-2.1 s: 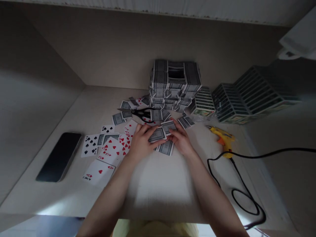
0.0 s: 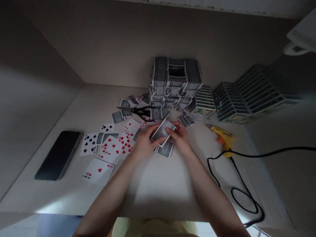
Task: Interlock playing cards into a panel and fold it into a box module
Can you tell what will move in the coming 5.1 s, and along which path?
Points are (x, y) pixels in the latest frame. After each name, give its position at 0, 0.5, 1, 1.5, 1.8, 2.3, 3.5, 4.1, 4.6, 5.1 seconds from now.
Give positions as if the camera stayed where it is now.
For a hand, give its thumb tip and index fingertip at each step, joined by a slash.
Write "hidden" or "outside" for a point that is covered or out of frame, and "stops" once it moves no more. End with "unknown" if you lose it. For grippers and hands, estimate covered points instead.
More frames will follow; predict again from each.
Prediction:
interlocked playing card panel: (165, 130) (154, 130) (153, 128) (149, 123) (149, 123) (155, 126) (158, 131) (157, 135) (158, 137) (160, 138)
left hand: (164, 138)/(160, 126) (151, 127)/(144, 121) (146, 124)/(144, 120) (143, 124)/(139, 117) (143, 124)/(140, 120) (146, 126)/(142, 121) (152, 126)/(153, 124) (152, 128)/(152, 127) (154, 131)/(155, 131) (152, 127)/(153, 131)
right hand: (166, 129)/(171, 126) (166, 124)/(163, 121) (160, 118)/(158, 115) (173, 125)/(173, 125) (170, 128)/(170, 129) (169, 128)/(170, 128) (166, 131)/(168, 124) (165, 135)/(162, 127) (167, 132)/(162, 130) (167, 131)/(163, 131)

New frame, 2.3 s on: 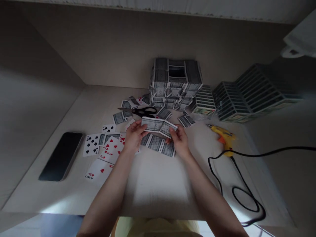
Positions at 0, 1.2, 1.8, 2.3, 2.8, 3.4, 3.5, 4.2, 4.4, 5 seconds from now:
interlocked playing card panel: (156, 126) (159, 131) (158, 135) (159, 137) (161, 138) (162, 137) (161, 137) (162, 138) (162, 139) (158, 134)
left hand: (148, 126)/(143, 122) (153, 127)/(153, 124) (153, 128)/(153, 128) (155, 131)/(156, 131) (153, 128)/(154, 131) (152, 127)/(155, 130) (151, 127)/(154, 130) (153, 129)/(156, 128) (153, 129)/(156, 128) (147, 125)/(150, 122)
right hand: (170, 128)/(171, 129) (167, 132)/(168, 125) (166, 135)/(163, 128) (168, 132)/(163, 131) (168, 131)/(164, 131) (166, 134)/(162, 131) (166, 133)/(163, 131) (165, 134)/(161, 132) (166, 134)/(162, 132) (160, 145)/(164, 125)

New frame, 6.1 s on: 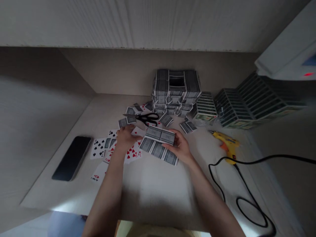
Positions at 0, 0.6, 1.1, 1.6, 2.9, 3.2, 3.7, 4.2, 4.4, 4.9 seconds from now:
interlocked playing card panel: (160, 135) (160, 137) (161, 133) (149, 132) (149, 130) (149, 130) (151, 131) (155, 134) stops
red diamond playing card: (138, 132) (143, 127) (171, 128) (172, 131) (170, 133) (171, 133) (170, 137) (171, 139) (172, 138) (173, 136)
left hand: (141, 137)/(136, 128) (138, 130)/(137, 133) (145, 125)/(154, 130) (151, 134)/(147, 130) (150, 132)/(146, 129) (150, 132)/(146, 128) (151, 133)/(147, 128) stops
right hand: (163, 145)/(169, 132) (167, 149)/(168, 133) (165, 143)/(171, 129) (177, 133)/(177, 128) (172, 135)/(175, 128) (173, 135)/(175, 128) (173, 135)/(171, 131) (173, 134)/(170, 133) (172, 135)/(173, 129) (170, 135)/(173, 137)

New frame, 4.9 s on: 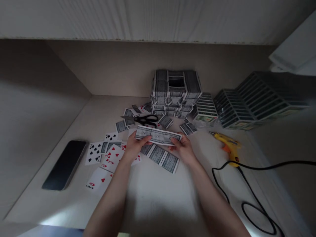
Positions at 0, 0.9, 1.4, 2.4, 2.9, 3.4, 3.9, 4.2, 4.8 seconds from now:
interlocked playing card panel: (157, 136) (156, 137) (154, 133) (155, 133) (155, 132) stops
red diamond playing card: (173, 139) hidden hidden (178, 133) (179, 130) stops
right hand: (171, 138)/(174, 139) (167, 137)/(169, 141) (172, 129)/(172, 125) (170, 141)/(183, 133) (181, 131)/(185, 126) (175, 134)/(177, 131) (173, 136)/(175, 135) stops

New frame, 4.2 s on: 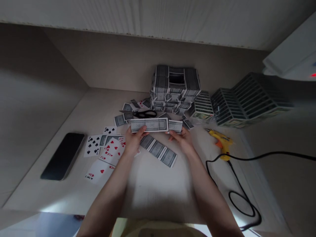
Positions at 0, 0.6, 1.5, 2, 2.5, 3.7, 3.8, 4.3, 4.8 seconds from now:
interlocked playing card panel: (153, 125) (153, 125) (158, 128) (157, 129) (158, 128) (159, 130) (158, 131) (161, 136) (170, 126)
left hand: (146, 128)/(142, 125) (146, 128)/(142, 124) (150, 130)/(146, 127) (152, 131)/(148, 128) (152, 131)/(149, 128) (153, 133)/(149, 130) (153, 132)/(148, 127) (150, 130)/(143, 121) (147, 133)/(145, 124)
right hand: (171, 131)/(172, 129) (170, 131)/(172, 130) (175, 128)/(172, 131) (172, 129)/(169, 135) (167, 133)/(169, 129) (173, 130)/(171, 126) (175, 129)/(174, 122) (167, 135)/(166, 131) (175, 131)/(175, 127)

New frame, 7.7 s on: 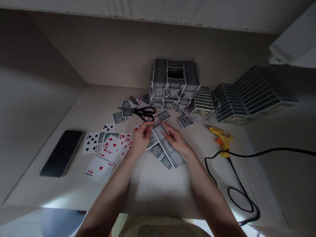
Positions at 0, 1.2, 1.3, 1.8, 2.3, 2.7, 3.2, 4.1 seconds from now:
interlocked playing card panel: (169, 145) (168, 146) (168, 146) (172, 140) (174, 139) (175, 139) (175, 140) (170, 132)
gray-backed playing card: (153, 139) (154, 138) (152, 136) (161, 123) (161, 122) (160, 125) (160, 125) (164, 115)
red hearts playing card: hidden hidden (138, 128) (140, 130) (142, 132) (144, 132) (143, 134) (150, 123)
left hand: (152, 128)/(155, 125) (153, 125)/(156, 124) (146, 123)/(150, 122) (147, 132)/(137, 123) (146, 132)/(138, 126) (145, 137)/(140, 131) (145, 139)/(140, 128) (149, 130)/(149, 122)
right hand: (163, 133)/(161, 121) (160, 136)/(159, 123) (162, 134)/(163, 121) (172, 125)/(173, 118) (171, 124)/(172, 116) (169, 125)/(168, 116) (170, 125)/(168, 117) (170, 124)/(167, 121)

